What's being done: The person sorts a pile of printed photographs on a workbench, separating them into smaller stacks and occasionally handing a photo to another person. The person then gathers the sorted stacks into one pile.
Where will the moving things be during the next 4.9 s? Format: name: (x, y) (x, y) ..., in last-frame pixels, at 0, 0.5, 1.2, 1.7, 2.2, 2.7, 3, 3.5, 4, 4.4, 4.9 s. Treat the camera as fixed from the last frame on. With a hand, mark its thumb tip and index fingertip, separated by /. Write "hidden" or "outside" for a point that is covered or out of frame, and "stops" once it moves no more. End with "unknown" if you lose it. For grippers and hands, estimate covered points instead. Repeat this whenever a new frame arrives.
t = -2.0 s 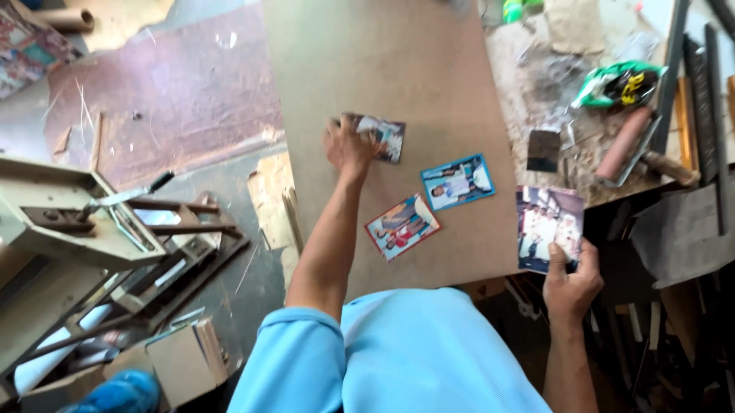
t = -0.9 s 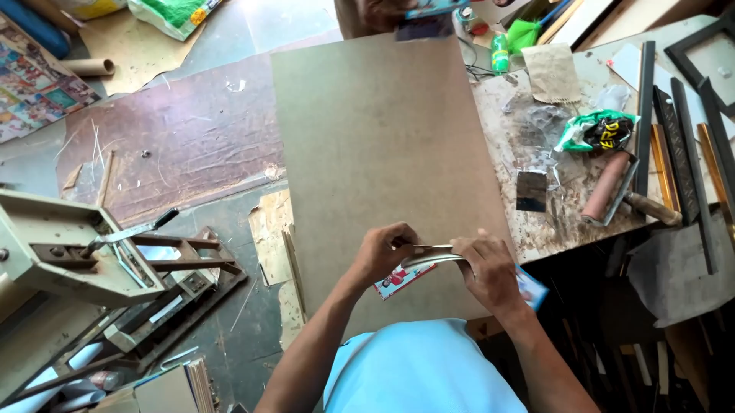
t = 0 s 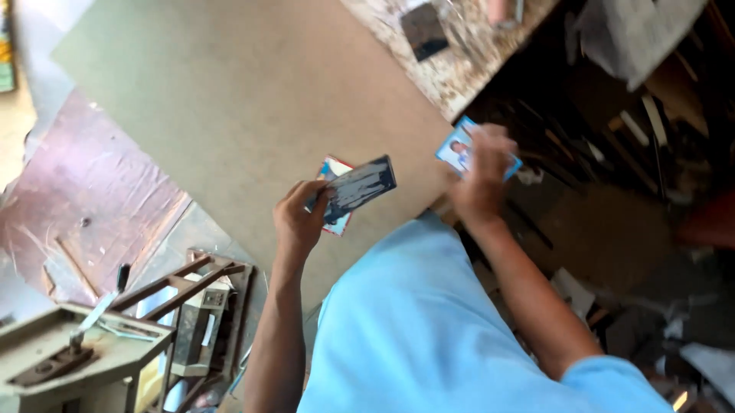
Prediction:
blue-bordered photo: (473, 151) (465, 131) (319, 129) stops
red-bordered family photo: (335, 193) (335, 193) (335, 193) (335, 193) (318, 203) (329, 186) (306, 91) (284, 120) stops
stack of dark photographs: (356, 189) (304, 223) (283, 212) (273, 200) (269, 211) (270, 232) (275, 234) (276, 217) (262, 242) (267, 247) (274, 246)
photo of group in white: hidden hidden hidden hidden hidden hidden hidden (182, 317) (138, 303) (152, 327) (152, 327)
photo of two people in white under canopy: hidden hidden hidden hidden hidden hidden hidden hidden (261, 242) (266, 248) (276, 234)
left hand: (331, 189)/(327, 180) (276, 232)/(277, 232) (262, 225)/(254, 220) (265, 214)/(236, 207) (238, 229)/(233, 219) (242, 240)/(243, 226) (246, 241)/(250, 227) (246, 224)/(240, 206) (250, 255)/(265, 229) (256, 261)/(268, 238) (257, 261)/(277, 239)
right hand: (434, 163)/(463, 134) (490, 118)/(494, 107) (302, 204)/(282, 181) (289, 171)/(259, 163) (347, 187)/(310, 162) (352, 164)/(349, 140) (341, 67)/(346, 42) (301, 215)/(307, 202) (300, 174)/(311, 182) (315, 193)/(318, 168) (297, 236)/(308, 235)

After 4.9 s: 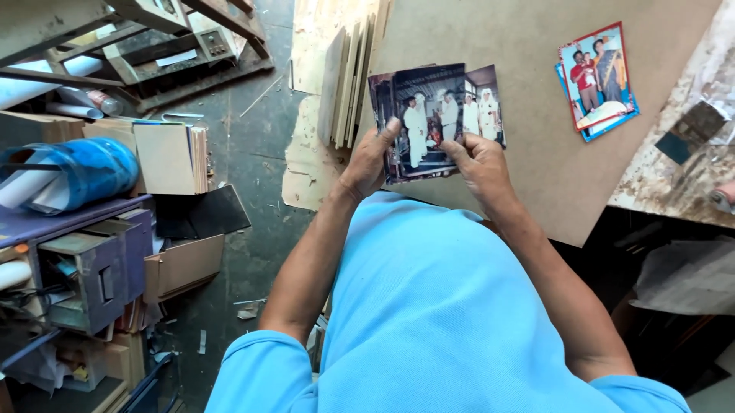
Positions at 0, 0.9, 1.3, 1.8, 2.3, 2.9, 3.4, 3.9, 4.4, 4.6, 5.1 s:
stack of dark photographs: (413, 124) (411, 119) (406, 112) (395, 107) (423, 112) (422, 117) (414, 114) (422, 123) (418, 122) (420, 122) (427, 127)
photo of two people in white under canopy: (430, 120) (518, 88) (498, 110) (456, 133) (449, 169) hidden hidden hidden hidden hidden hidden
photo of garlanded wedding couple: hidden (418, 117) (412, 112) (402, 106) (436, 110) (496, 95) (497, 117) (491, 119) hidden hidden hidden
photo of men in white suits: hidden hidden hidden hidden hidden (430, 117) (422, 112) (434, 121) (502, 112) (488, 123) hidden
photo of people with umbrellas: hidden hidden hidden hidden hidden hidden hidden hidden (426, 122) (429, 120) (487, 118)
left hand: (393, 118)/(420, 122) (393, 123)/(403, 132) (387, 118)/(398, 119) (380, 112)/(390, 116) (401, 115)/(414, 120) (407, 120)/(415, 129) (393, 117)/(401, 120) (402, 125)/(410, 129) (399, 125)/(407, 130) (402, 124)/(410, 131) (419, 129)/(421, 140)
right hand: (443, 145)/(441, 152) (530, 117)/(535, 121) (522, 123)/(523, 118) (475, 140)/(485, 142) (450, 134)/(460, 141) (511, 122)/(509, 117) (515, 135)/(516, 131) (478, 134)/(486, 126) (521, 125)/(522, 133) (505, 133)/(511, 138) (499, 124)/(500, 134)

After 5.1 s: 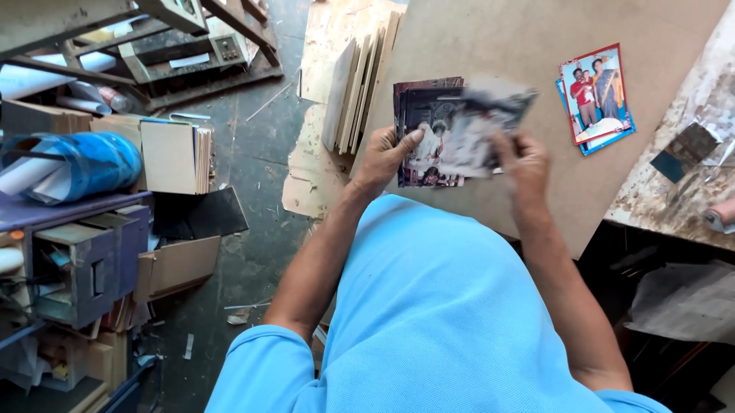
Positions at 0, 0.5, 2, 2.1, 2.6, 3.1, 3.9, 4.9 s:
stack of dark photographs: (427, 133) (435, 130) (415, 127) (414, 126) (421, 125) (440, 131) (428, 131) (415, 119)
photo of people with umbrellas: (485, 128) (482, 153) hidden (539, 108) (515, 110) (502, 123) hidden hidden
photo of seated wedding party: (430, 138) (442, 137) (494, 133) (493, 129) (475, 145) hidden hidden hidden
photo of groom and veiled bride: hidden hidden (421, 129) (419, 128) (428, 128) (456, 133) (490, 127) (495, 132)
left hand: (420, 135)/(421, 146) (419, 129)/(421, 139) (408, 131)/(409, 130) (405, 128)/(407, 127) (411, 129)/(411, 130) (435, 132)/(435, 132) (432, 132)/(432, 135) (397, 125)/(395, 125)
right hand: (495, 136)/(496, 145) (489, 135)/(494, 114) (515, 130)/(519, 135) (512, 130)/(526, 124) (533, 124)/(537, 114) (478, 145)/(482, 135) (509, 135)/(504, 137) (505, 139)/(510, 132)

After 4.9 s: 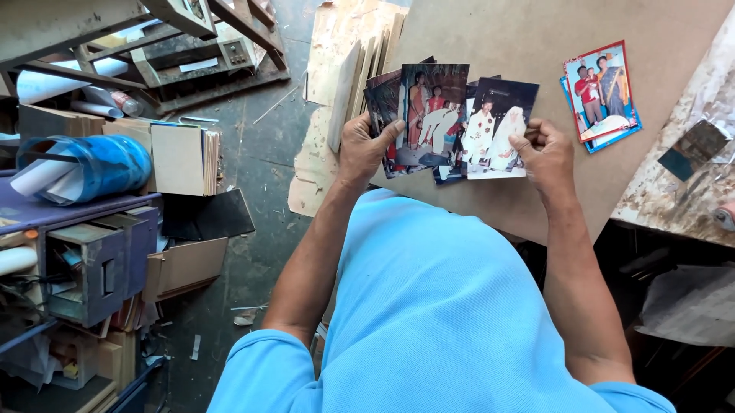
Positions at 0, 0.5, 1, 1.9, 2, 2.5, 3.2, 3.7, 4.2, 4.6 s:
stack of dark photographs: (420, 118) (419, 128) (422, 129) (430, 132) (428, 132) (436, 129) (433, 131) (440, 131) stops
photo of groom and veiled bride: (501, 130) (515, 126) stops
left hand: (402, 124)/(400, 124) (419, 129)/(415, 129) (422, 132)/(419, 135) (425, 121)/(430, 135) (422, 121)/(432, 130) (418, 119)/(425, 127) (412, 120)/(420, 127) (431, 126)/(431, 129) (422, 116)/(425, 132) (435, 118)/(437, 122)
right hand: (512, 137)/(517, 131) (465, 131)/(471, 135) (500, 123)/(502, 129) (470, 134)/(478, 140) (491, 124)/(493, 131) (546, 118)/(547, 134) (522, 114)/(516, 127) (468, 132)/(469, 132) (543, 112)/(542, 132) (497, 129)/(491, 133)

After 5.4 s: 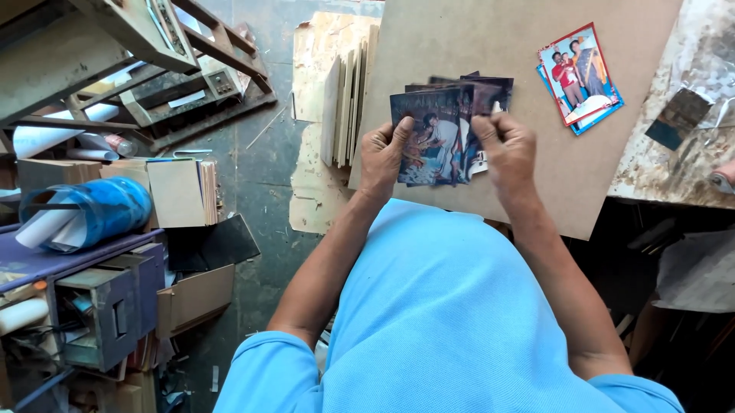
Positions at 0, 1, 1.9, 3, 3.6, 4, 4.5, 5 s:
stack of dark photographs: (431, 135) (402, 126) (386, 128) (419, 139) stops
photo of group in white: hidden hidden hidden hidden hidden (540, 89) (525, 123) (541, 134)
photo of groom and veiled bride: (479, 120) (479, 120) (479, 120) (476, 138) (540, 135) (540, 148) (568, 153) (583, 155)
left hand: (408, 121)/(413, 139) (377, 133)/(371, 95) (363, 137)/(370, 134) (392, 140)/(404, 137) (407, 130)/(384, 107) (452, 124)/(455, 125) (438, 121)/(438, 126) (447, 142)/(436, 112)
right hand: (475, 121)/(477, 134) (418, 124)/(414, 101) (505, 131)/(527, 113) (470, 147)/(478, 133) (526, 151)/(529, 140) (522, 158)/(518, 149) (551, 163)/(550, 154) (546, 165)/(544, 160)

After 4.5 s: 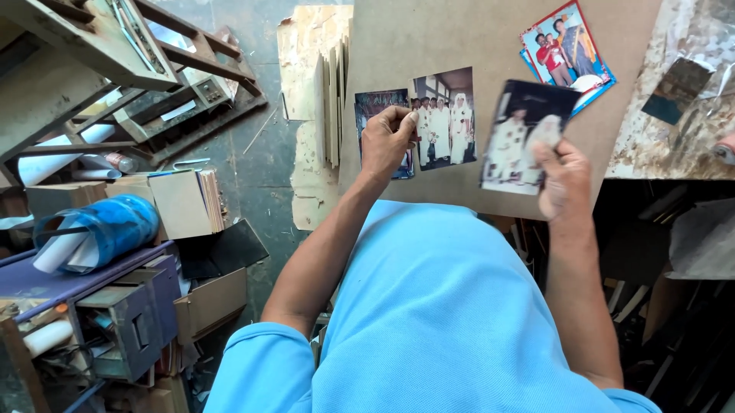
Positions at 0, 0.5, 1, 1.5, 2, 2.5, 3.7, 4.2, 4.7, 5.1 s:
photo of group in white: (446, 118) (477, 125) (495, 99) (495, 99) (495, 99) (495, 99) hidden hidden hidden hidden
photo of two people in white under canopy: hidden hidden hidden hidden (443, 144) (457, 135) (441, 185) stops
photo of groom and veiled bride: (527, 138) (531, 140) (490, 143) (484, 144) (504, 129) (552, 125) (559, 123) (523, 129) (525, 132) (550, 132)
left hand: (415, 112)/(417, 116) (428, 132)/(415, 102) (441, 132)/(445, 128) (440, 133)/(442, 137) (438, 125)/(440, 132) (433, 121)/(422, 100) (442, 121)/(433, 129) (447, 128)/(436, 136) (445, 122)/(448, 131) (428, 109)/(427, 115)
right hand: (537, 144)/(536, 134) (533, 147)/(530, 141) (490, 148)/(485, 141) (484, 146)/(477, 139) (495, 139)/(492, 140) (536, 138)/(534, 136) (543, 137)/(538, 135) (510, 143)/(509, 142) (510, 144)/(506, 138) (536, 143)/(538, 136)

